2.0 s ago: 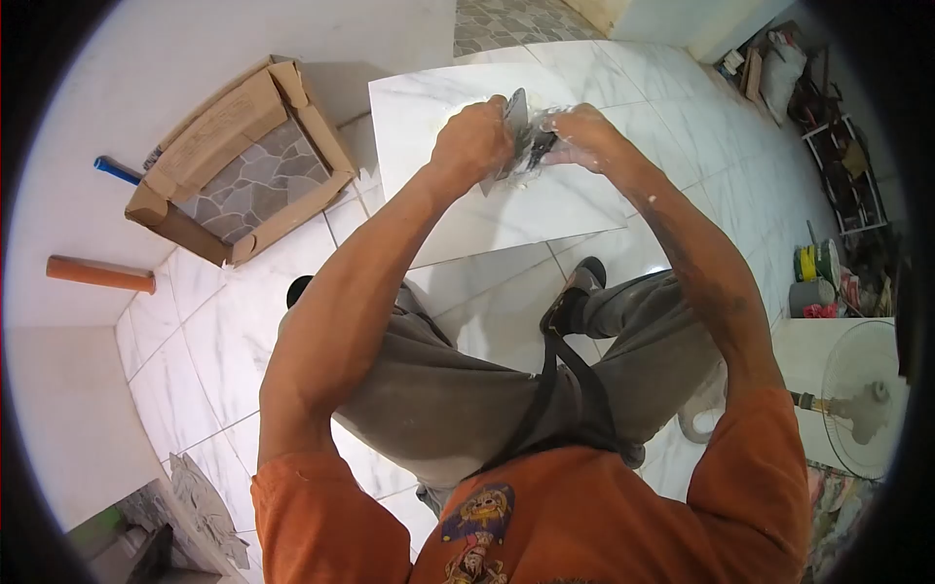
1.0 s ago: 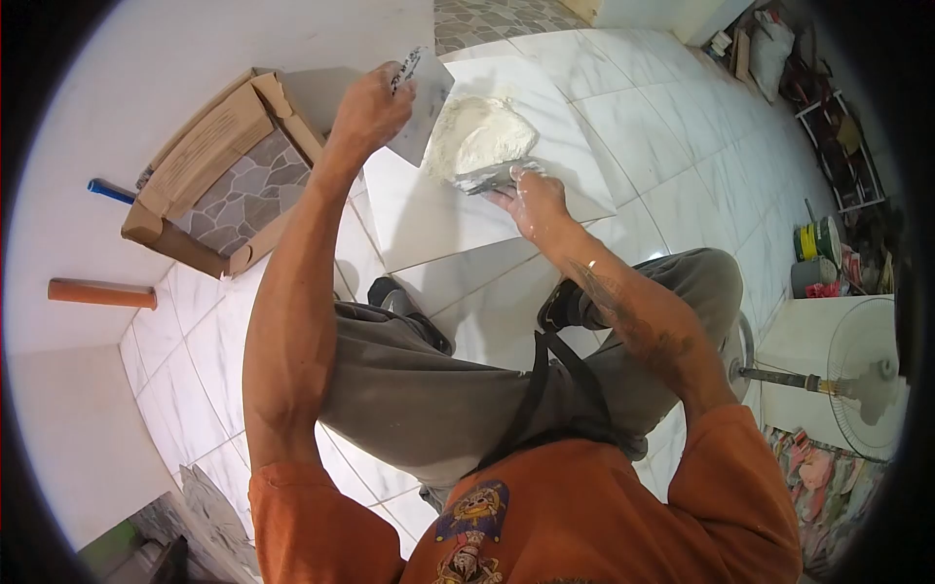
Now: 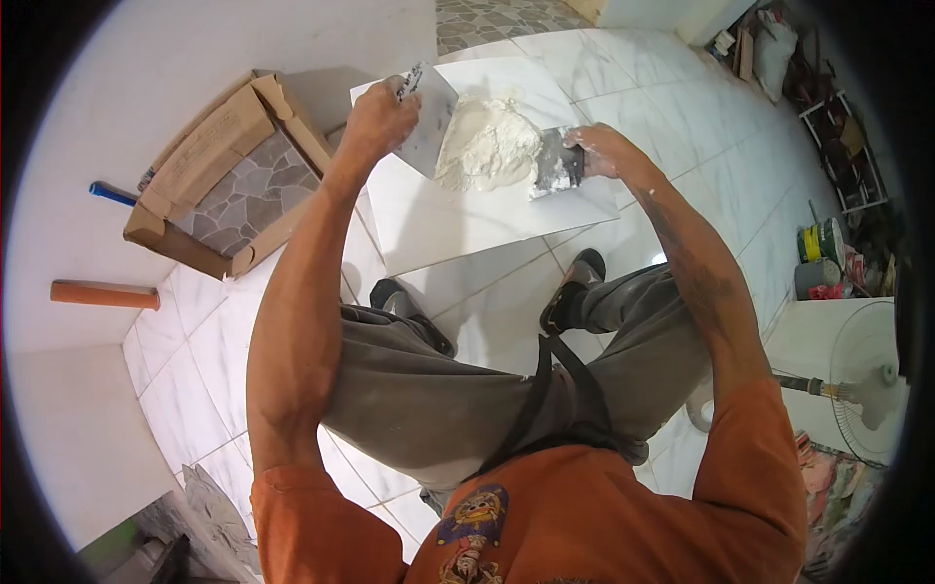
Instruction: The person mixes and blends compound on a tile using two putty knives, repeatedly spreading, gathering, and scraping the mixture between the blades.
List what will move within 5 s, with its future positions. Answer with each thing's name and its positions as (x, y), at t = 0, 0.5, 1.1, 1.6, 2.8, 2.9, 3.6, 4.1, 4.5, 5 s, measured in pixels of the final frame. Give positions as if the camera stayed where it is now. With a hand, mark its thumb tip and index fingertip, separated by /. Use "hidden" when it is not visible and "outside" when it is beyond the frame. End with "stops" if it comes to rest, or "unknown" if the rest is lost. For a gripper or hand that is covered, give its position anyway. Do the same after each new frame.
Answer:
wide silver putty knife: (428, 118) (408, 104) (384, 102) (446, 111) (410, 105) (413, 106) (416, 94) (443, 91) (493, 110) (459, 97)
black-handled putty knife smeared with compound: (557, 161) (519, 123) (583, 192) (521, 180) (542, 107) (535, 105) (523, 115) (552, 193) (518, 135) (590, 151)
left hand: (418, 97)/(406, 95) (395, 82)/(383, 84) (370, 81)/(358, 78) (446, 91)/(430, 81) (397, 88)/(388, 90) (401, 89)/(393, 92) (405, 78)/(397, 83) (437, 72)/(427, 64) (488, 100)/(481, 92) (453, 86)/(445, 75)
right hand: (569, 136)/(560, 139) (536, 153)/(530, 144) (594, 172)/(590, 174) (534, 169)/(527, 168) (542, 92)/(549, 84) (528, 90)/(534, 79) (549, 116)/(534, 101) (571, 186)/(568, 183) (530, 122)/(523, 117) (600, 136)/(600, 136)

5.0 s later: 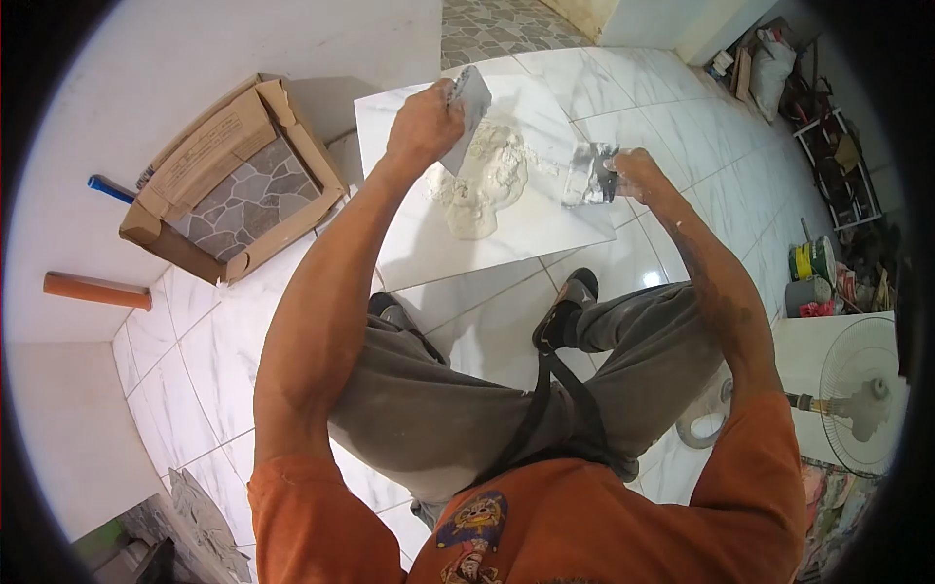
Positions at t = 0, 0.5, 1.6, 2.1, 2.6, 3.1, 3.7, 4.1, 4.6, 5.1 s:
wide silver putty knife: (466, 117) (499, 128) (481, 116) (489, 112) (453, 114) (484, 102) (454, 110) (497, 123) (435, 105) (420, 106)
black-handled putty knife smeared with compound: (590, 174) (533, 149) (506, 177) (540, 152) (540, 146) (517, 138) (531, 201) (521, 148) (513, 134) (517, 144)
left hand: (461, 106)/(453, 93) (490, 118)/(482, 112) (474, 109)/(473, 95) (478, 114)/(475, 102) (441, 96)/(430, 87) (480, 109)/(469, 103) (446, 98)/(437, 87) (487, 118)/(480, 109) (422, 85)/(409, 78) (410, 87)/(399, 86)
right hand: (601, 159)/(600, 159) (537, 133)/(532, 132) (517, 172)/(515, 167) (567, 143)/(563, 141) (540, 131)/(538, 132) (528, 117)/(522, 116) (544, 197)/(542, 196) (527, 137)/(523, 136) (534, 142)/(527, 138) (537, 159)/(528, 156)

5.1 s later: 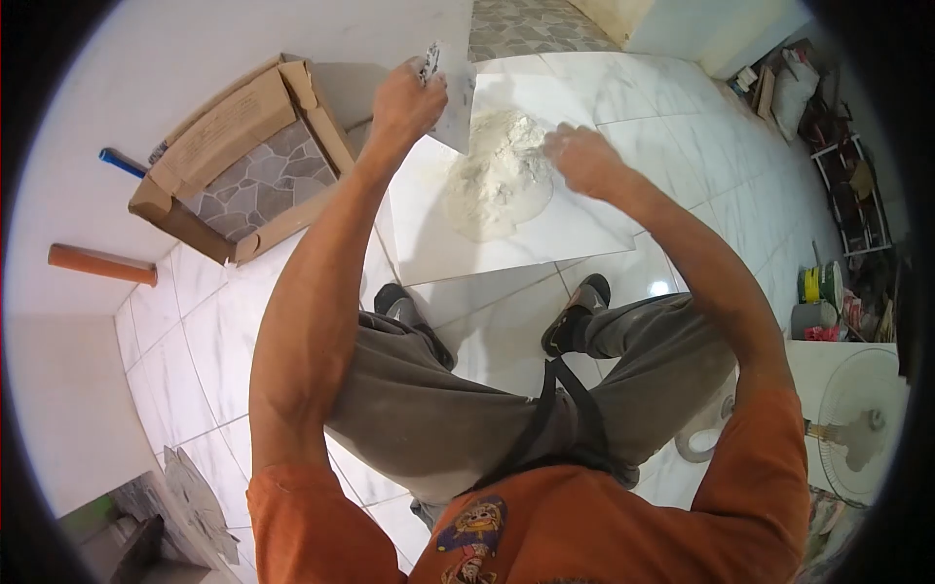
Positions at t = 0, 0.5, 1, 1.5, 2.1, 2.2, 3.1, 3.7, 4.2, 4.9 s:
wide silver putty knife: (450, 98) (444, 93) (424, 88) (416, 93) (407, 92) (408, 93) (377, 83) (360, 77) (470, 105) (557, 116)
black-handled putty knife smeared with compound: (544, 145) (538, 112) (502, 140) (502, 101) (496, 103) (492, 106) (488, 95) (472, 149) (568, 149) (586, 163)
left hand: (441, 78)/(430, 75) (434, 76)/(422, 78) (411, 71)/(397, 71) (401, 76)/(390, 77) (391, 75)/(389, 82) (394, 77)/(391, 83) (356, 65)/(360, 67) (336, 59)/(341, 59) (459, 88)/(441, 74) (548, 130)/(541, 115)
right hand: (564, 161)/(554, 158) (551, 120)/(542, 115) (526, 146)/(517, 144) (533, 99)/(516, 92) (485, 92)/(477, 80) (483, 92)/(472, 82) (475, 75)/(478, 68) (495, 133)/(477, 140) (567, 138)/(571, 132) (608, 150)/(597, 149)

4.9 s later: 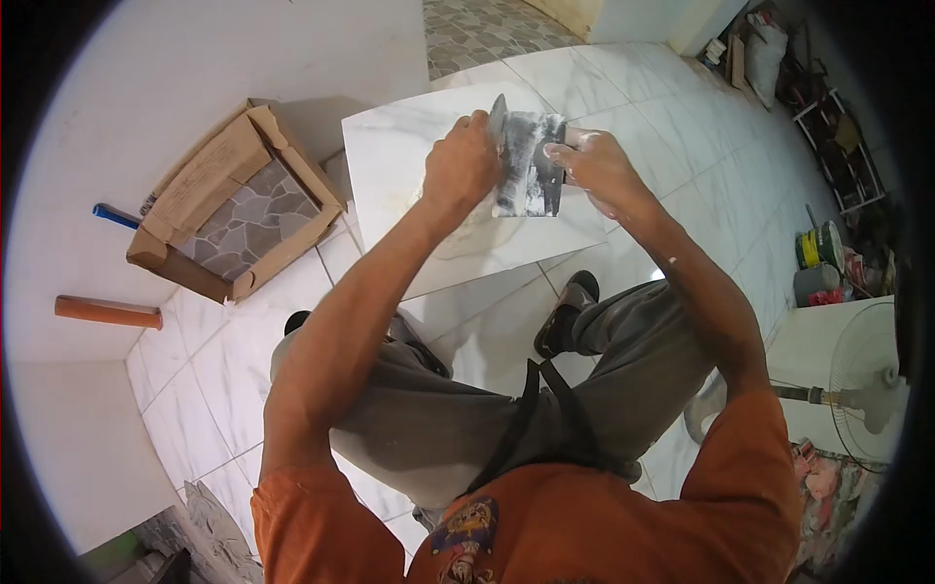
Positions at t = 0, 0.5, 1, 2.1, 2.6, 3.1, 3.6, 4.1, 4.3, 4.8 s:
wide silver putty knife: (497, 124) (477, 121) (469, 138) (448, 122) (462, 144) (453, 126) (440, 129) (468, 133) (447, 125) (432, 120)
black-handled putty knife smeared with compound: (530, 165) (543, 251) (502, 186) (462, 222) (475, 187) (535, 179) (510, 181) (493, 159) (496, 169) (447, 214)
left hand: (489, 140)/(482, 125) (464, 118)/(459, 97) (463, 131)/(461, 117) (434, 118)/(435, 100) (457, 139)/(456, 125) (441, 121)/(437, 111) (433, 116)/(425, 111) (462, 132)/(455, 121) (435, 125)/(429, 116) (419, 116)/(417, 99)
right hand: (549, 148)/(541, 149) (563, 245)/(558, 246) (516, 179)/(510, 176) (470, 226)/(471, 218) (487, 178)/(483, 172) (557, 173)/(557, 175) (517, 166)/(516, 169) (495, 142)/(491, 143) (513, 153)/(512, 153) (462, 210)/(464, 204)

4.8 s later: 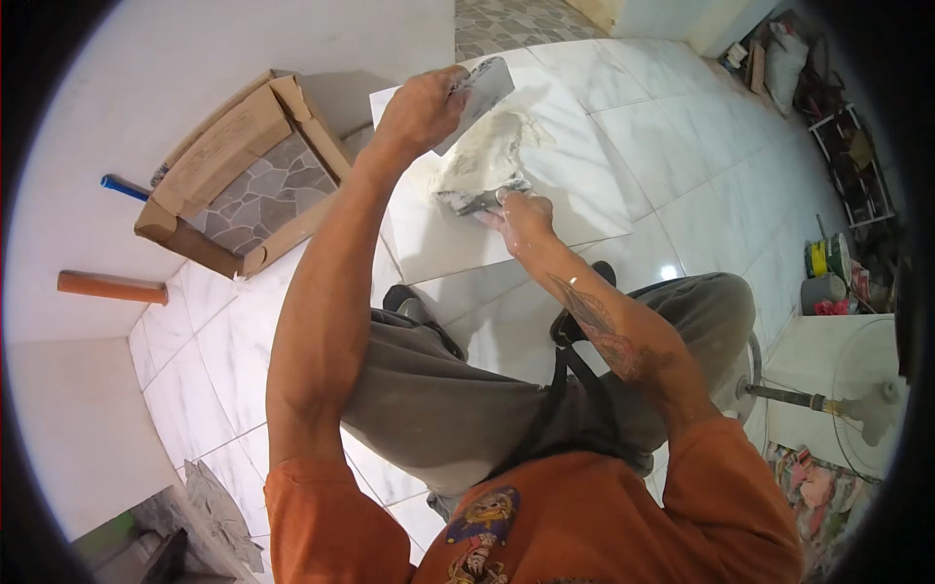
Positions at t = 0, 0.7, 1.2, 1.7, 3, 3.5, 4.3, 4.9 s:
wide silver putty knife: (478, 98) (494, 111) (433, 97) (417, 90) (414, 97) (416, 96) (407, 98) (400, 95)
black-handled putty knife smeared with compound: (481, 194) (514, 131) (493, 134) (482, 172) (525, 116) (515, 98) (480, 131) (478, 157)
left hand: (465, 93)/(462, 76) (486, 109)/(479, 95) (423, 79)/(408, 70) (402, 74)/(392, 78) (399, 84)/(388, 85) (399, 80)/(392, 80) (391, 82)/(384, 82) (384, 80)/(378, 80)
right hand: (497, 191)/(498, 185) (522, 119)/(519, 117) (510, 149)/(505, 137) (490, 194)/(485, 183) (543, 128)/(531, 125) (534, 108)/(521, 99) (502, 149)/(494, 147) (507, 156)/(499, 156)

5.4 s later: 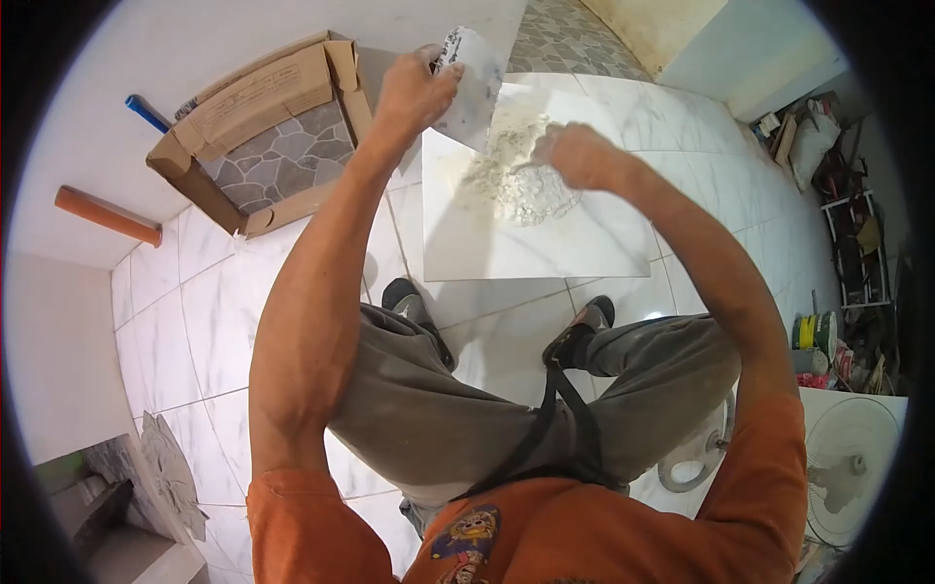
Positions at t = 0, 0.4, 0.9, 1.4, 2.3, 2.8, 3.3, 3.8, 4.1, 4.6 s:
wide silver putty knife: (469, 88) (464, 89) (468, 97) (467, 96) (482, 99) (484, 104) (491, 108) (604, 141) (616, 135) (567, 132)
black-handled putty knife smeared with compound: (541, 149) (550, 144) (562, 127) (557, 122) (577, 153) (543, 176) (557, 190) (608, 176) (618, 174) (621, 248)
left hand: (458, 70)/(448, 66) (452, 71)/(444, 71) (461, 76)/(450, 76) (460, 74)/(452, 75) (470, 77)/(454, 66) (476, 78)/(465, 75) (481, 84)/(468, 77) (602, 145)/(588, 130) (612, 150)/(601, 137) (561, 124)/(557, 104)
right hand: (567, 163)/(549, 161) (568, 160)/(551, 158) (583, 140)/(571, 134) (585, 129)/(570, 120) (593, 174)/(574, 164) (568, 189)/(561, 185) (586, 201)/(574, 197) (619, 160)/(610, 162) (625, 165)/(618, 165) (642, 244)/(639, 242)

